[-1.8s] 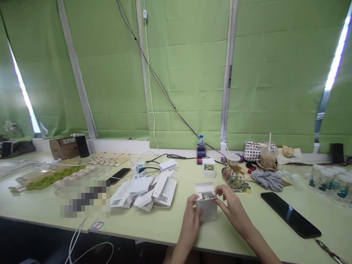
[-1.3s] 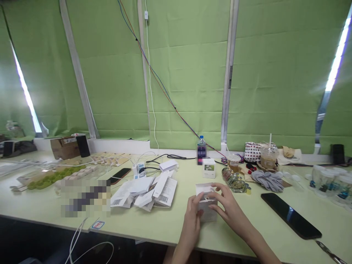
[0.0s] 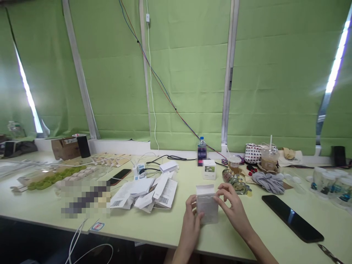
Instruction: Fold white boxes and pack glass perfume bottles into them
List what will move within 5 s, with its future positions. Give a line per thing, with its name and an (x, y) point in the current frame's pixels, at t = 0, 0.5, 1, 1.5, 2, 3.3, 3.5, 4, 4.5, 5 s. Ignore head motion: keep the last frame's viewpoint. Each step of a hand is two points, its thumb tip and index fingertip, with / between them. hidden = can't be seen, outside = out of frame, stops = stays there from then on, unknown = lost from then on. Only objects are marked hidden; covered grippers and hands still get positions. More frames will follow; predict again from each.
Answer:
left hand: (200, 210)/(196, 197) (200, 211)/(201, 200) (201, 211)/(201, 195) (200, 215)/(204, 198) (201, 213)/(204, 196) (200, 213)/(198, 201) (199, 212)/(198, 200) (199, 212)/(201, 200) (199, 212)/(201, 200) (199, 212)/(199, 196)
right hand: (216, 195)/(216, 199) (217, 196)/(216, 202) (216, 197)/(214, 203) (216, 199)/(215, 203) (218, 196)/(219, 203) (216, 194)/(214, 192) (215, 195)/(213, 196) (216, 194)/(216, 188) (215, 196)/(212, 200) (217, 194)/(218, 184)

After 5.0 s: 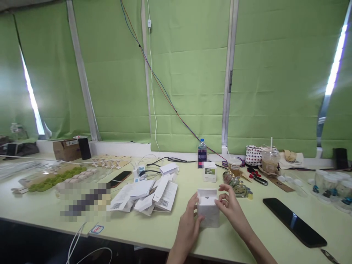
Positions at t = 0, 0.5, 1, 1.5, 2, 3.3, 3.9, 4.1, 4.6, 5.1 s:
left hand: (200, 215)/(199, 198) (200, 215)/(203, 202) (201, 214)/(201, 201) (201, 213)/(198, 200) (199, 215)/(202, 203) (199, 215)/(202, 201) (200, 214)/(202, 201) (207, 222)/(204, 204) (203, 216)/(200, 197) (207, 216)/(208, 198)
right hand: (217, 196)/(218, 187) (216, 198)/(210, 196) (214, 197)/(208, 198) (213, 199)/(206, 198) (213, 200)/(206, 198) (215, 203)/(208, 198) (217, 205)/(211, 203) (217, 202)/(211, 198) (214, 209)/(206, 194) (218, 203)/(206, 197)

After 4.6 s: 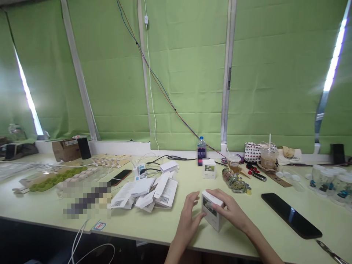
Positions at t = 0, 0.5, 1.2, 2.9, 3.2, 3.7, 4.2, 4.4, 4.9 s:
white perfume box with green picture: (212, 210) (214, 208) (213, 206) (210, 172) stops
white perfume box with yellow picture: (152, 194) (152, 194) (152, 194) (152, 194) (152, 194) (162, 184) (208, 194) (216, 213) (221, 223)
flat white cardboard insert: (142, 186) (142, 186) (142, 186) (142, 186) (142, 186) (153, 181) (190, 182) (198, 200) (196, 198)
left hand: (202, 212)/(200, 193) (207, 212)/(208, 194) (205, 212)/(208, 196) (213, 193)/(209, 178) (168, 191)/(162, 179) (154, 193)/(160, 188) (198, 208)/(203, 200) (214, 223)/(218, 215) (207, 218)/(198, 200)
right hand: (213, 204)/(206, 191) (217, 199)/(206, 194) (217, 200)/(207, 194) (216, 183)/(222, 171) (210, 217)/(206, 204) (210, 218)/(204, 207) (230, 193)/(223, 192) (226, 195)/(229, 189) (228, 208)/(229, 197)

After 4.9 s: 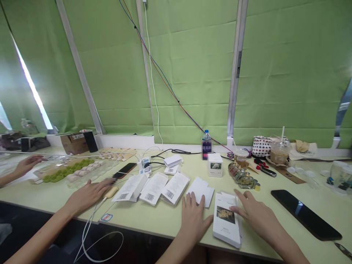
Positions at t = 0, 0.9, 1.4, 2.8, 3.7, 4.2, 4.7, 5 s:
white perfume box with yellow picture: (227, 219) (229, 202) (228, 197) (226, 192) (211, 210) (209, 200) (210, 196) (207, 193)
flat white cardboard insert: (200, 192) (205, 207) (202, 205) (201, 199) (195, 207) stops
left hand: (212, 213)/(202, 194) (200, 211)/(194, 193) (195, 205)/(193, 202) (195, 198)/(195, 186) (206, 199)/(210, 196) (203, 194)/(208, 187) (199, 191)/(192, 176) (197, 189)/(191, 175)
right hand: (235, 204)/(235, 192) (225, 211)/(222, 195) (224, 204)/(225, 188) (231, 199)/(232, 182) (226, 197)/(222, 176) (219, 194)/(210, 187) (218, 198)/(217, 181) (217, 208)/(217, 179)

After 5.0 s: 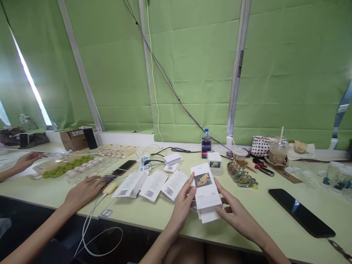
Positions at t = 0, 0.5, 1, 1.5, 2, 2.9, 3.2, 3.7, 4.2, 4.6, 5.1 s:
left hand: (196, 186)/(191, 173) (199, 190)/(199, 177) (209, 210)/(202, 177) (203, 202)/(197, 174) (205, 207)/(199, 175) (207, 210)/(200, 176) (206, 207)/(200, 176) (209, 206)/(197, 175) (212, 214)/(199, 175) (212, 210)/(201, 178) (207, 206)/(193, 175)
right hand: (216, 205)/(216, 177) (221, 193)/(212, 184) (222, 195)/(212, 185) (223, 194)/(212, 182) (223, 195)/(215, 179) (221, 196)/(215, 179) (221, 196)/(216, 180) (219, 197)/(216, 179) (222, 194)/(216, 181) (224, 194)/(216, 181) (221, 192)/(215, 179)

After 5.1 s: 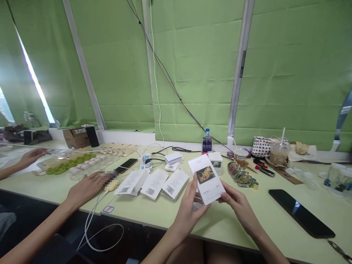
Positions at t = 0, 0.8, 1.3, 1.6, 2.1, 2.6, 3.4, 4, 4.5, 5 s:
white perfume box with yellow picture: (208, 183) (209, 190) (227, 212) (227, 214) (227, 212) (225, 213) (221, 207) (221, 208) (222, 210) (220, 211)
left hand: (207, 204)/(195, 174) (202, 202)/(212, 191) (214, 214)/(215, 197) (215, 217)/(220, 198) (215, 215)/(214, 194) (211, 211)/(210, 191) (211, 209)/(207, 188) (209, 212)/(211, 189) (220, 223)/(209, 189) (211, 200)/(214, 196)
right hand: (222, 191)/(216, 178) (226, 192)/(226, 175) (229, 190)/(224, 189) (228, 190)/(223, 191) (228, 193)/(229, 197) (233, 205)/(227, 198) (232, 193)/(229, 196) (224, 195)/(218, 195) (225, 194)/(220, 202) (222, 191)/(217, 199)

